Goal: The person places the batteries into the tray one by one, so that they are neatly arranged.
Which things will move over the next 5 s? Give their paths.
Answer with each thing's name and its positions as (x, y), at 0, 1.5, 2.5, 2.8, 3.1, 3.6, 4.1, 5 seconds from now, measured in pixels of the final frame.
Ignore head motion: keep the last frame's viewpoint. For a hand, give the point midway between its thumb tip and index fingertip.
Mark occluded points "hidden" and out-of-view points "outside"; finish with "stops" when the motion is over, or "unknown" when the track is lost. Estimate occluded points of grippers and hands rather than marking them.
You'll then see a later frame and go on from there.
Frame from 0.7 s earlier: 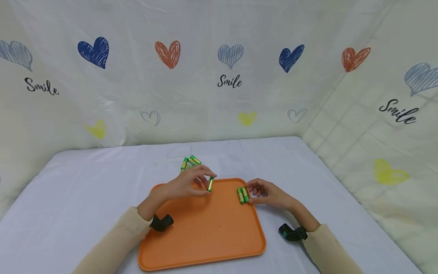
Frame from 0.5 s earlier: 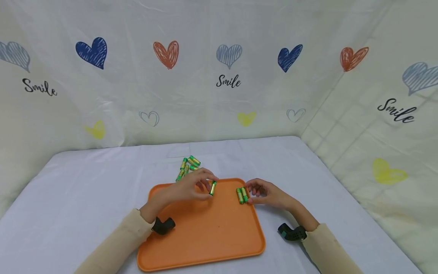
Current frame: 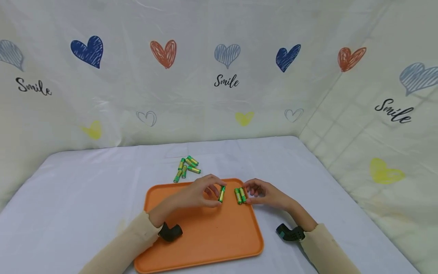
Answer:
green and yellow battery: (222, 194) (236, 197) stops
left hand: (229, 195) (243, 198) (236, 194) (230, 193) (223, 192) (207, 182) (193, 178) (184, 176)

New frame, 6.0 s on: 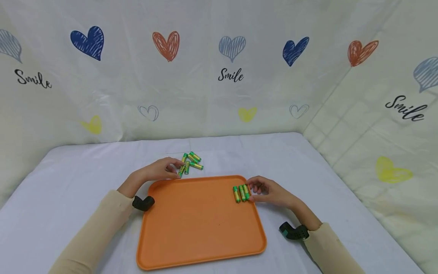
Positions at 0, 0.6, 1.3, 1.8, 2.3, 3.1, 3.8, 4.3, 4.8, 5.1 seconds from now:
green and yellow battery: (181, 170) (181, 171) (180, 170) (181, 169) (182, 167) (189, 171) (201, 178) (212, 183) (220, 189) (224, 190)
left hand: (186, 172) (186, 172) (185, 172) (185, 171) (186, 170) (194, 174) (207, 181) (218, 185) (226, 192) (230, 193)

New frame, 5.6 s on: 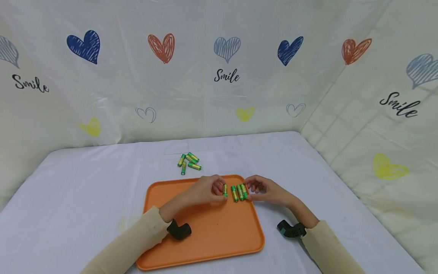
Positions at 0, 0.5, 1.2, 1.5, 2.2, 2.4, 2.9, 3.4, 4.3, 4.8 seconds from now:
left hand: (232, 193) (238, 194) (238, 196) (239, 192) (233, 187) (229, 185) (214, 179) (199, 170) (191, 168) (191, 170)

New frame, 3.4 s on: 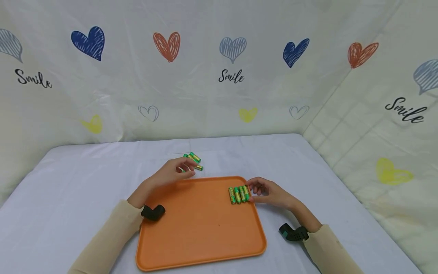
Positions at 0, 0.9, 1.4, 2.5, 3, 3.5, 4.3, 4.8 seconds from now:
green and yellow battery: hidden (185, 167) (186, 169) (185, 167) (188, 170) (195, 171) (212, 184) (222, 192)
left hand: (201, 171) (193, 168) (192, 170) (192, 169) (195, 171) (202, 173) (219, 187) (228, 195)

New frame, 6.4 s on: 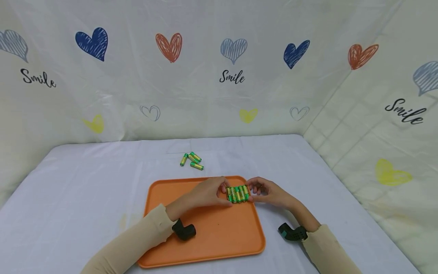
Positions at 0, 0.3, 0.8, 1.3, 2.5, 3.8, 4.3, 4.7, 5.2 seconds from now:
left hand: (237, 198) (236, 196) (231, 192) (219, 182) (194, 162) (190, 163) (189, 164) (190, 164) (194, 165)

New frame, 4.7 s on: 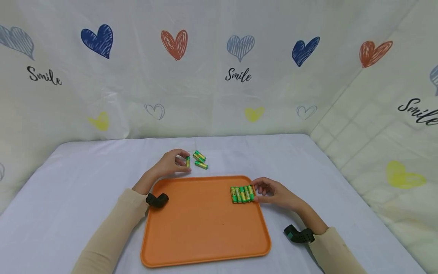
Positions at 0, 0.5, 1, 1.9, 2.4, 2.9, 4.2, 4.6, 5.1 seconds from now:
green and yellow battery: (188, 162) (192, 163) (198, 167) (214, 174) (223, 185) (229, 194) stops
left hand: (195, 163) (199, 165) (205, 168) (222, 178) (231, 189) (236, 198) (239, 194) (234, 190) (226, 181)

